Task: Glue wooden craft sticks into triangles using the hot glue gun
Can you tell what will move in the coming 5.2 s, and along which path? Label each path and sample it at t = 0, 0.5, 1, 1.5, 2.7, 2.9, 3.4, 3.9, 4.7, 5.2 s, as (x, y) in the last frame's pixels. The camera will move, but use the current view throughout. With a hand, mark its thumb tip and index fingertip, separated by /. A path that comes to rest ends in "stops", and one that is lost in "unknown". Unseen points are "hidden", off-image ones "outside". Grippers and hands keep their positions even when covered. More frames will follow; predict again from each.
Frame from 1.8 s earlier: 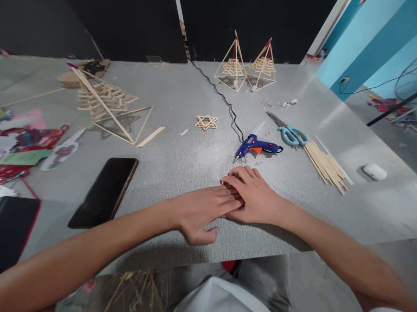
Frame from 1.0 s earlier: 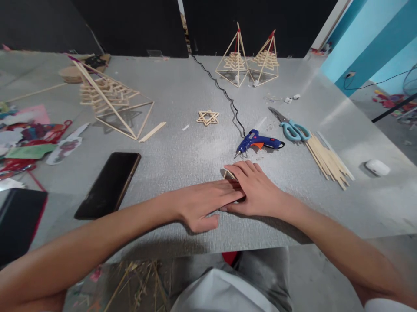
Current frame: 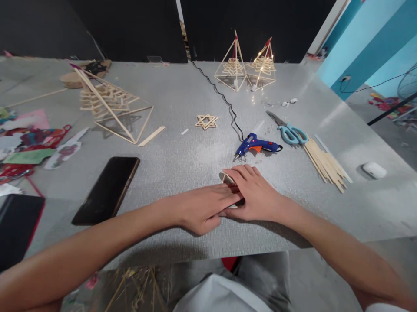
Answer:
right hand: (220, 213)/(220, 174) (236, 182)/(231, 163) (235, 182)/(221, 178) (234, 180)/(225, 176) (235, 181)/(226, 178) (235, 181)/(225, 175) (234, 181)/(226, 178) (234, 181)/(225, 178) (239, 191)/(226, 179) (238, 208)/(223, 181)

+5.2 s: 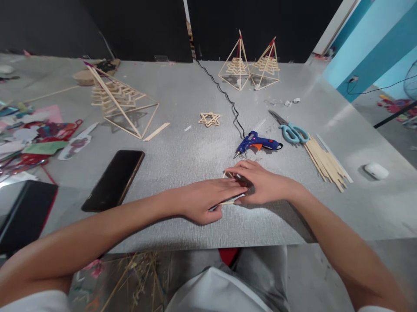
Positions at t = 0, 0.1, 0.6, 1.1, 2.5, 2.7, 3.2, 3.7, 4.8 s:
right hand: (237, 202)/(223, 176) (236, 200)/(224, 176) (234, 201)/(224, 174) (233, 200)/(225, 176) (231, 202)/(225, 176) (231, 202)/(224, 175) (232, 201)/(226, 174) (245, 188)/(229, 169) (253, 144)/(260, 133)

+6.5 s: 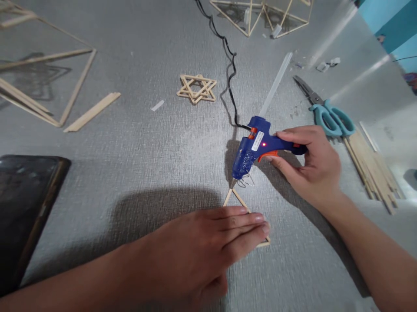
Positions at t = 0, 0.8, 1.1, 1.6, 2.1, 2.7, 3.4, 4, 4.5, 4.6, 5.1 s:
left hand: (221, 268)/(269, 238) (223, 267)/(269, 238) (223, 268)/(270, 239) (224, 267)/(270, 238) (227, 268)/(270, 236) (229, 268)/(270, 237) (227, 268)/(268, 237) (231, 273)/(269, 238) (227, 268)/(272, 238) (228, 268)/(271, 237) (224, 268)/(273, 238)

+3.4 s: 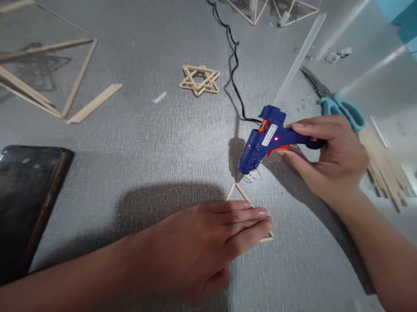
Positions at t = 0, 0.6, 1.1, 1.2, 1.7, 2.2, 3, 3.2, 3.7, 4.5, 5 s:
blue hot glue gun: (272, 138) (271, 138) (267, 137) (266, 137) (269, 138) (270, 136) (267, 138) (274, 131) (304, 106) (279, 128) (278, 125)
left hand: (230, 262)/(272, 232) (233, 266)/(273, 233) (229, 262)/(275, 233) (231, 262)/(275, 233) (227, 261)/(276, 233) (228, 262)/(272, 232) (225, 259)/(273, 233) (227, 260)/(273, 234) (217, 255)/(275, 233) (218, 247)/(274, 230) (218, 248)/(272, 229)
right hand: (277, 151)/(289, 130) (276, 150)/(288, 130) (271, 152)/(283, 129) (270, 153)/(281, 130) (274, 152)/(285, 129) (275, 152)/(287, 127) (269, 155)/(283, 130) (274, 151)/(292, 124) (301, 127)/(318, 106) (277, 138)/(287, 119) (276, 137)/(286, 117)

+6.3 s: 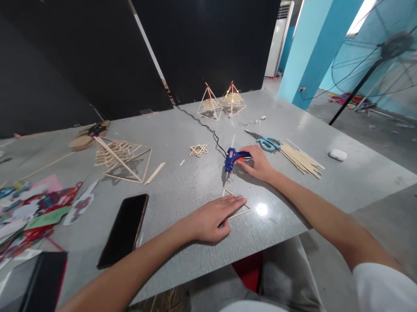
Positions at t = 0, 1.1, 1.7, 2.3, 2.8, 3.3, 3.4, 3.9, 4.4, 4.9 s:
blue hot glue gun: (233, 158) (228, 164) (227, 164) (227, 165) (227, 164) (226, 164) (229, 163) (236, 155) stops
right hand: (238, 162)/(238, 153) (236, 168)/(233, 162) (236, 169)/(233, 164) (236, 169)/(232, 165) (237, 169)/(233, 164) (236, 170)/(232, 165) (237, 167)/(234, 161) (241, 159)/(241, 151) stops

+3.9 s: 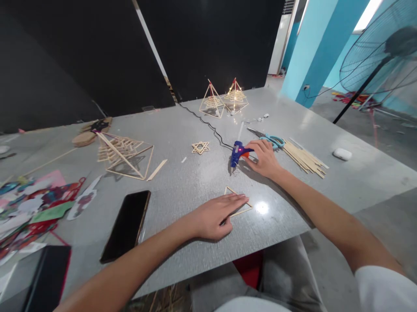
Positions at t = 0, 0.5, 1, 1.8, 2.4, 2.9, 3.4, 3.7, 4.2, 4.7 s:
left hand: (227, 223)/(250, 201) (227, 223)/(249, 202) (227, 222)/(248, 202) (227, 222)/(249, 201) (228, 222)/(249, 202) (229, 222)/(249, 205) (229, 223)/(251, 205) (229, 222)/(250, 206) (229, 222)/(248, 209) (229, 222)/(248, 204)
right hand: (244, 156)/(244, 149) (242, 159)/(243, 152) (244, 158)/(244, 151) (245, 156)/(244, 151) (234, 185)/(233, 188) (236, 193)/(225, 193) (236, 193)/(225, 194) (236, 193)/(225, 194) (235, 193)/(225, 195) (238, 188)/(230, 192)

